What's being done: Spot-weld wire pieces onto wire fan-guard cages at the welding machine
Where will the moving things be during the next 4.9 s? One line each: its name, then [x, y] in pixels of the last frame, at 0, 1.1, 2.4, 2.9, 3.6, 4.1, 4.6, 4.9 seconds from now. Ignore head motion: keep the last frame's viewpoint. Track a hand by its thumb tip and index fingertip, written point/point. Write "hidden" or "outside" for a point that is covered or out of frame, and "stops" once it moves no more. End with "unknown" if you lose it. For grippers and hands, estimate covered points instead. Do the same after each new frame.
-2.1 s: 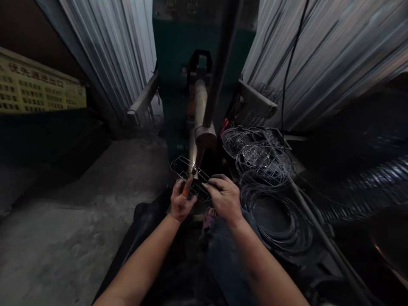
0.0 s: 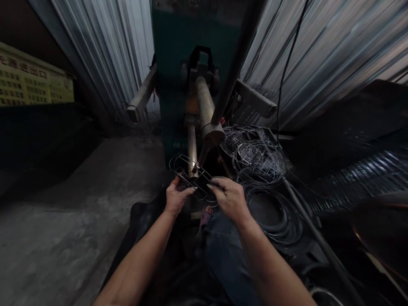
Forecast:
round wire fan-guard cage: [194, 178] [193, 180] [193, 179] [198, 181] [201, 183] [196, 180] [197, 180] [199, 181]
left hand: [195, 188]/[184, 174] [189, 184]/[186, 182] [182, 178]/[186, 186] [188, 188]/[183, 184] [203, 199]/[195, 181] [198, 194]/[186, 173] stops
right hand: [211, 184]/[206, 186] [210, 181]/[205, 186] [209, 179]/[205, 182] [219, 187]/[219, 185] [226, 206]/[223, 205] [210, 189]/[208, 191] [214, 189]/[213, 186] [218, 208]/[216, 204]

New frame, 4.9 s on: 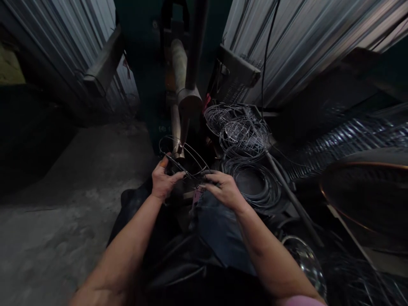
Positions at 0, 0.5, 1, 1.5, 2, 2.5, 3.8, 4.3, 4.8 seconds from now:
round wire fan-guard cage: [184, 162] [183, 166] [179, 162] [179, 161] [180, 162] [177, 163] [178, 181] [172, 192] [177, 204]
left hand: [185, 173]/[172, 154] [183, 173]/[174, 159] [178, 172]/[168, 156] [178, 165]/[172, 156] [177, 165]/[171, 158] [171, 165]/[169, 165] [175, 178]/[170, 176] [174, 199]/[162, 184] [179, 208]/[165, 182]
right hand: [204, 185]/[202, 182] [203, 181]/[201, 181] [199, 176]/[194, 178] [193, 161]/[189, 165] [194, 162]/[192, 159] [194, 164]/[193, 158] [200, 187]/[201, 177] [221, 229]/[217, 222] [206, 242]/[197, 237]

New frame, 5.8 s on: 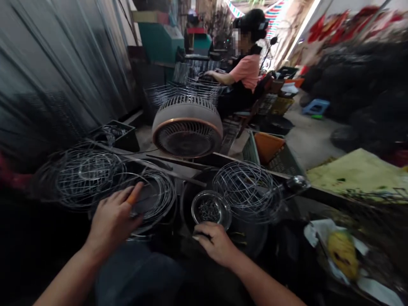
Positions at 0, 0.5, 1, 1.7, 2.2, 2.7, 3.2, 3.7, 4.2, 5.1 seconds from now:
round wire fan-guard cage: [131, 200] [246, 193] [266, 178] [256, 184] [238, 197] [238, 197] [238, 197] [238, 197] hidden hidden
steel bowl of wire pieces: [211, 211] [211, 211] [211, 211] [211, 211] [209, 217] [207, 224] [202, 236] outside outside outside
round wire fan-guard cage: [88, 178] [88, 178] [88, 178] [88, 178] [88, 178] [88, 178] [88, 178] [88, 178] [65, 216] outside
left hand: [136, 210]/[139, 184] [224, 197]/[236, 171] [248, 186]/[258, 164] [232, 191]/[232, 170] [161, 247]/[159, 223] [133, 267]/[129, 243] [160, 249]/[157, 236] outside outside unknown
right hand: [196, 241]/[190, 242] [198, 269]/[196, 267] unknown

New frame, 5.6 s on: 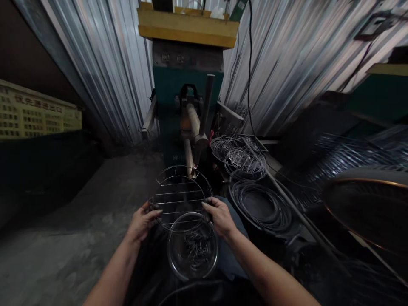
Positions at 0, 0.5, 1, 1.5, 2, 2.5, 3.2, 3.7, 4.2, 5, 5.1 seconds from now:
round wire fan-guard cage: [182, 198] [175, 181] [181, 180] [186, 181] [190, 179] [190, 177] [188, 169] [190, 171] [191, 171] [188, 168] [187, 167]
small bent wire pieces: hidden hidden hidden hidden hidden hidden hidden [193, 245] [203, 239] [238, 222] [238, 215]
left hand: [162, 211]/[158, 202] [162, 197]/[159, 185] [170, 193]/[167, 184] [167, 189]/[165, 188] [172, 181]/[167, 179] [175, 180]/[169, 176] [174, 177]/[165, 174] [175, 179]/[166, 176] [176, 179]/[167, 176] [177, 175]/[169, 172] [176, 174]/[168, 171]
right hand: [202, 203]/[204, 206] [194, 191]/[194, 191] [196, 189]/[195, 191] [197, 173]/[201, 175] [208, 170]/[213, 171] [209, 168]/[213, 169] [198, 247]/[194, 248] [194, 249]/[189, 247] [200, 238]/[199, 233] [244, 223]/[240, 228] [236, 217]/[233, 219]

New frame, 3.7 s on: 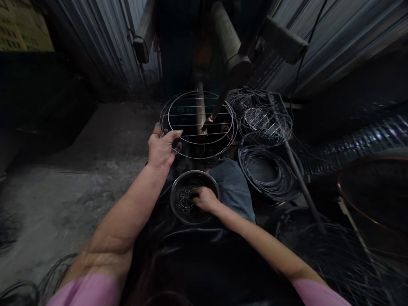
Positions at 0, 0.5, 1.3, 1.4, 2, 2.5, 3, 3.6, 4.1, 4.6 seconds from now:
round wire fan-guard cage: [198, 124] [201, 123] [201, 118] [199, 116] [199, 116] [197, 114] [195, 114] [194, 110] stops
small bent wire pieces: [193, 197] [206, 195] [243, 183] [245, 178] [247, 176] [218, 139] [210, 145] [210, 136] [209, 129] [209, 128]
left hand: [181, 131]/[169, 126] [183, 130]/[171, 125] [184, 125]/[173, 120] [182, 124]/[171, 119] [181, 123]/[170, 118] [180, 120]/[169, 113] [178, 120]/[166, 112] [176, 114]/[167, 107] [176, 110]/[168, 106] [177, 108]/[166, 104]
right hand: [194, 200]/[190, 198] [203, 194]/[201, 189] [250, 185]/[244, 188] [244, 179]/[239, 180] [245, 173]/[245, 172] [217, 136]/[215, 136] [208, 145]/[208, 146] [210, 135]/[210, 136] [209, 130]/[209, 130] [209, 127]/[209, 129]

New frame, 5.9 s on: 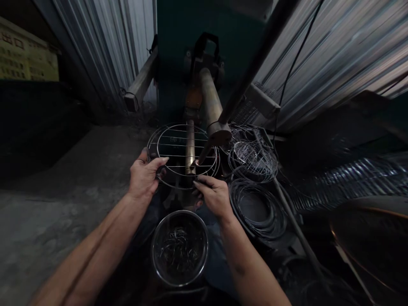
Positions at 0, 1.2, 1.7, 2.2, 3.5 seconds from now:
small bent wire pieces: [194, 180] [197, 170] [196, 169] [217, 179] [191, 180]
left hand: [168, 158]/[160, 151] [168, 152]/[159, 149] [168, 150]/[157, 149] [166, 143]/[157, 139] [164, 156]/[154, 151]
right hand: [195, 181]/[193, 181] [198, 172]/[198, 173] [198, 169]/[198, 170] [216, 178]/[215, 174] [191, 184]/[191, 181]

